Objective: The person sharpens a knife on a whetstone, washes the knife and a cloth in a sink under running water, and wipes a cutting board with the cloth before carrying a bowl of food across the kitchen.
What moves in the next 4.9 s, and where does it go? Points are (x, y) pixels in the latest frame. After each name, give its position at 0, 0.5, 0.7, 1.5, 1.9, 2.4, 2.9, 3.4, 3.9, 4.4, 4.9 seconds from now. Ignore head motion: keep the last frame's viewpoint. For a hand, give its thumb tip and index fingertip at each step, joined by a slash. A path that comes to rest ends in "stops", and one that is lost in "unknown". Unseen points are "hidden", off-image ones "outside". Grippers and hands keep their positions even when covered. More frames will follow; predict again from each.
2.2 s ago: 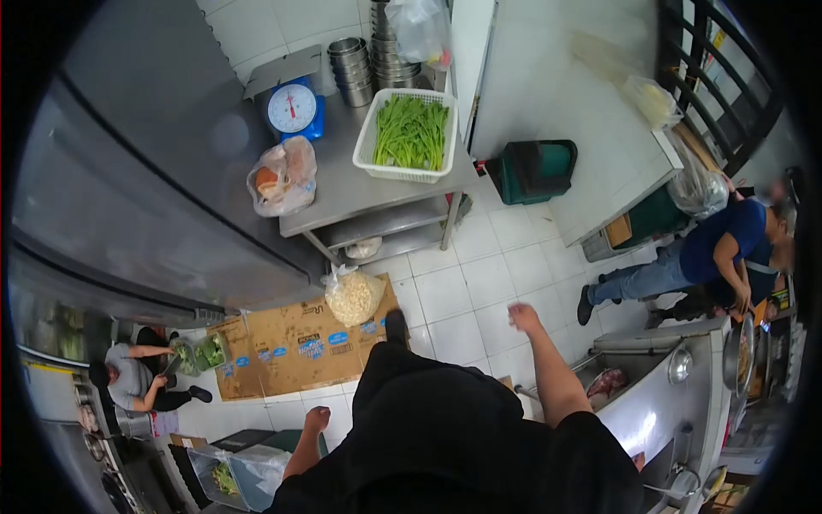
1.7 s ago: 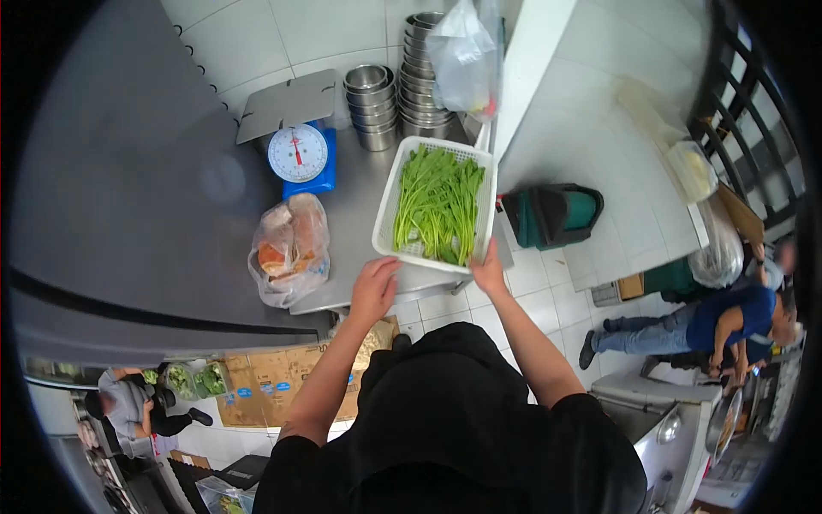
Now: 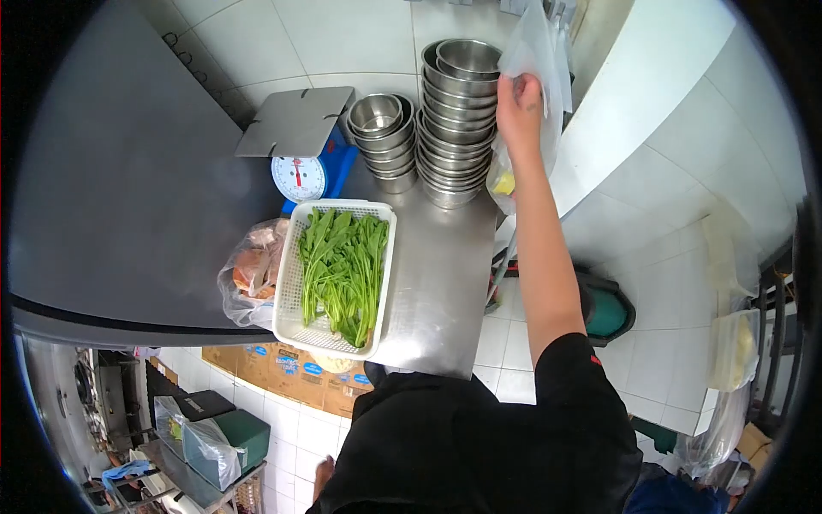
small clear plastic bag: (527, 54) (519, 52) (502, 106) (458, 252) (428, 203) (370, 8) hidden hidden hidden hidden hidden
left hand: (335, 459)/(331, 466) (329, 445)/(339, 445) (311, 442)/(318, 440) (328, 450)/(330, 449) (342, 450)/(343, 448) (375, 470)/(379, 469) (383, 507)/(388, 505) outside (400, 513)/(408, 505) (394, 510)/(405, 500) outside
right hand: (502, 73)/(518, 73) (470, 96)/(496, 89) (446, 149)/(481, 126) (439, 261)/(437, 221) (439, 202)/(436, 187) (360, 53)/(339, 22) (261, 318)/(253, 311) (318, 364)/(320, 361) (239, 451)/(240, 449) outside (249, 490)/(251, 486)

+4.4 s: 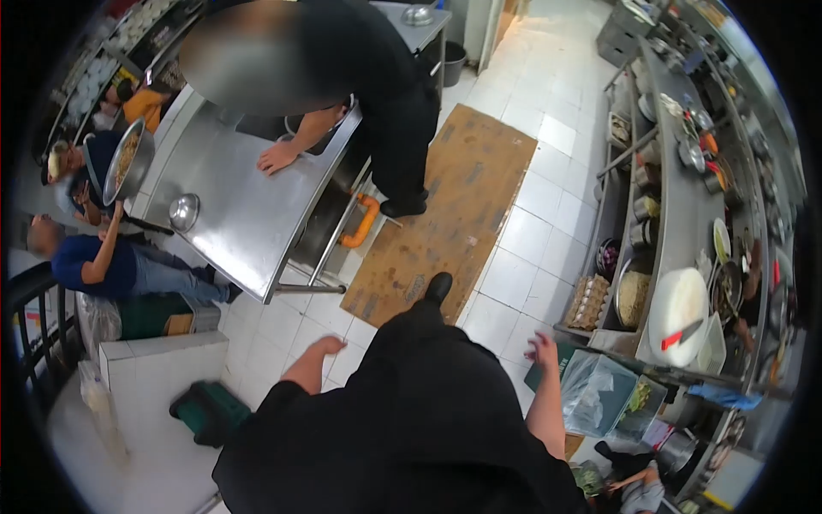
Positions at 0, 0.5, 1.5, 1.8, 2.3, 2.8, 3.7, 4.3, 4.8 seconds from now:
off-white cloth: hidden hidden (703, 272) (703, 272) (703, 272) (703, 272) (703, 272) (690, 287) (626, 266)
left hand: (349, 344)/(339, 348) (402, 138)/(373, 132) (453, 236)/(446, 238) (471, 187)/(464, 190) (568, 122)/(565, 124) (517, 135)/(512, 138) (696, 228)/(697, 236) (687, 280)/(691, 293) (624, 269)/(624, 283)
right hand: (534, 341)/(533, 331) (546, 376)/(543, 376) (601, 252)/(597, 251) (602, 278)/(600, 278) (558, 297)/(555, 298) (645, 227)/(643, 229) (644, 235)/(639, 238) (516, 148)/(509, 147) (569, 244)/(563, 247)

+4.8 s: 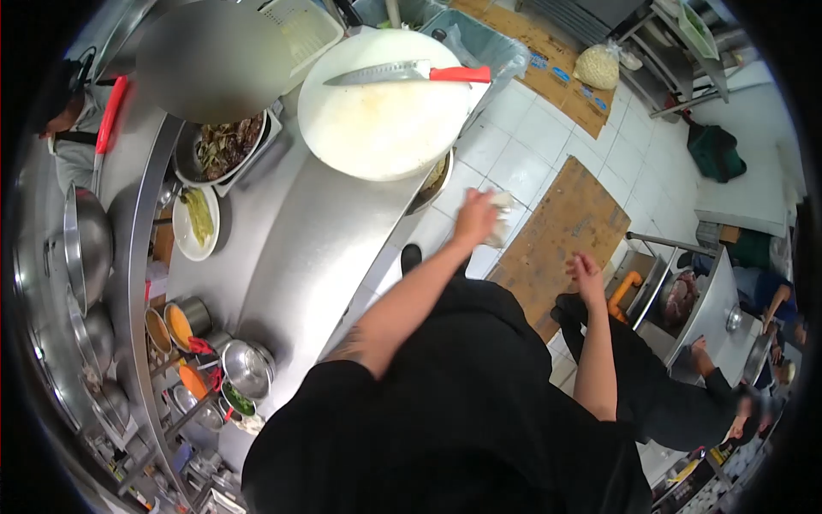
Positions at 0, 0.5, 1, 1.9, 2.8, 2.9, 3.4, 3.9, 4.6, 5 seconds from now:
off-white cloth: (496, 216) (403, 223) (323, 234) (329, 226) stops
red-handled kitchen knife: (406, 72) (406, 72) (390, 71) (465, 53) (472, 108) (467, 50) (482, 112) (471, 66) (484, 69) (469, 71)
left hand: (492, 211)/(493, 192) (398, 224)/(402, 204) (345, 248)/(320, 234) (353, 228)/(329, 220) stops
right hand: (576, 258)/(572, 255) (540, 285)/(542, 283) (442, 86)/(429, 59) (499, 60)/(483, 44) (514, 97)/(494, 81) (508, 69)/(491, 52) (523, 103)/(503, 86) (509, 86)/(494, 71) (522, 88)/(507, 72) (510, 84)/(494, 66)

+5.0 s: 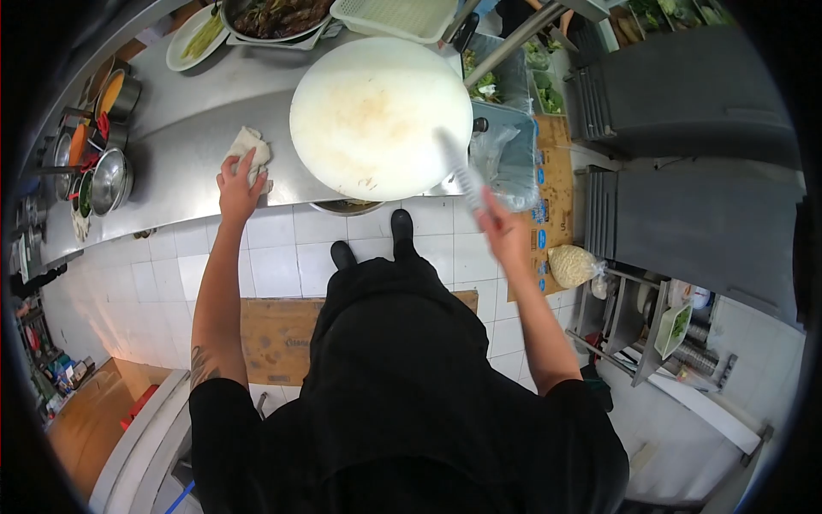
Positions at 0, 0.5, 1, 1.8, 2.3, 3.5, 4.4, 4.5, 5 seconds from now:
red-handled kitchen knife: (462, 173) (412, 195) (463, 154) (406, 179) (458, 141) (440, 118) (419, 139) (465, 105) (417, 138)
right hand: (478, 214)/(485, 191) (444, 229)/(446, 204) (479, 197)/(482, 175) (439, 217)/(438, 192) (478, 179)/(483, 159) (464, 157)/(466, 134) (452, 176)/(450, 152) (474, 141)/(478, 117) (449, 159)/(452, 133)

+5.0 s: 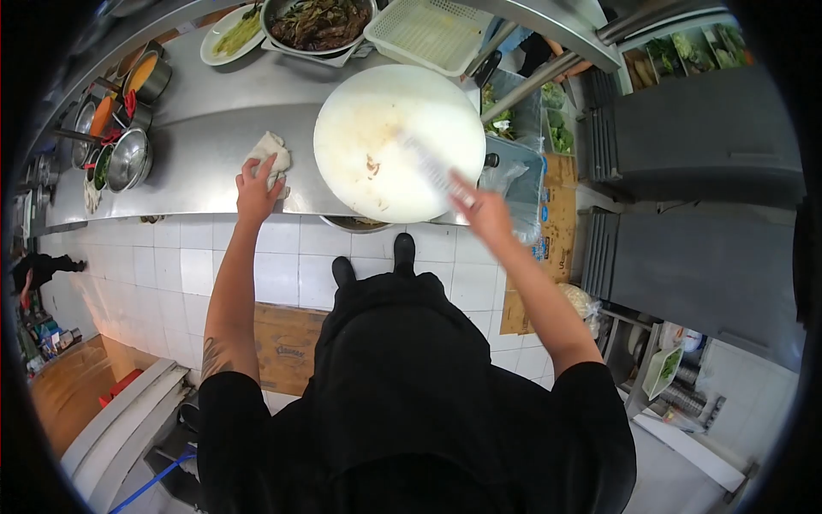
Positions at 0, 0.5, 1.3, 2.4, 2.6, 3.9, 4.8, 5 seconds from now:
off-white cloth: (270, 157) (270, 157) (270, 157) (271, 170) (268, 168) (319, 335) (333, 346) (326, 342)
red-handled kitchen knife: (432, 167) (410, 180) (450, 138) (413, 150) (417, 142) (397, 156) (449, 101) (392, 154)
left hand: (280, 181)/(276, 156) (280, 181)/(275, 156) (280, 181)/(275, 156) (279, 189)/(268, 171) (272, 185)/(264, 168) (311, 330)/(314, 318) (322, 341)/(328, 333) (317, 337)/(324, 329)
right hand: (459, 190)/(465, 165) (442, 210)/(441, 185) (467, 172)/(472, 150) (440, 184)/(442, 158) (443, 171)/(445, 146) (432, 165)/(422, 140) (463, 123)/(466, 104) (424, 170)/(417, 147)

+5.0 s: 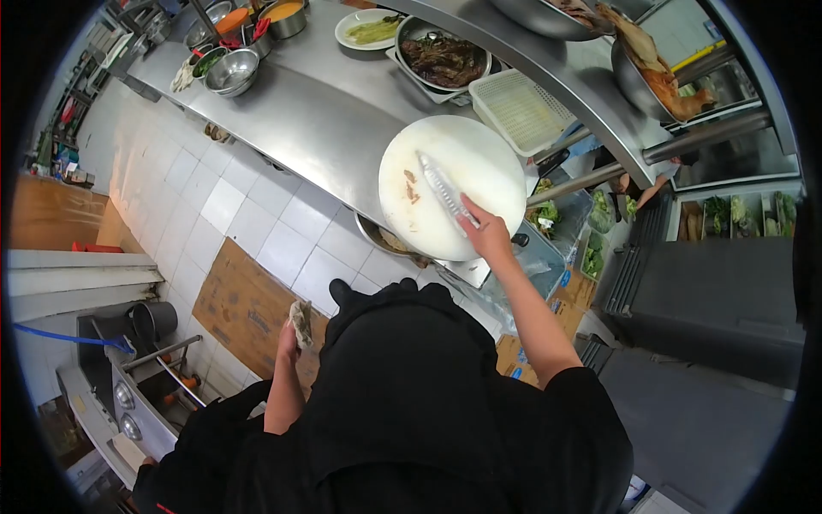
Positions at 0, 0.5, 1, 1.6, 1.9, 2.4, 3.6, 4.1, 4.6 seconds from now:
off-white cloth: (301, 323) (297, 329) (299, 336) (294, 335) (305, 350) (310, 354) (289, 354) (295, 361) (252, 330)
red-handled kitchen knife: (443, 191) (477, 157) (478, 149) (448, 168) (430, 180) (444, 138) (426, 196) (442, 207) (460, 224)
left hand: (295, 314)/(304, 311) (292, 321)/(300, 317) (293, 330)/(300, 325) (288, 327)/(295, 321) (300, 346)/(305, 339) (303, 348)/(309, 341) (283, 350)/(289, 343) (288, 357)/(295, 351) (245, 325)/(253, 321)
right hand: (462, 218)/(465, 196) (487, 184)/(491, 166) (483, 175)/(487, 156) (465, 185)/(462, 165) (461, 195)/(454, 174) (462, 159)/(459, 140) (462, 209)/(451, 189) (469, 223)/(465, 201) (461, 256)/(471, 235)

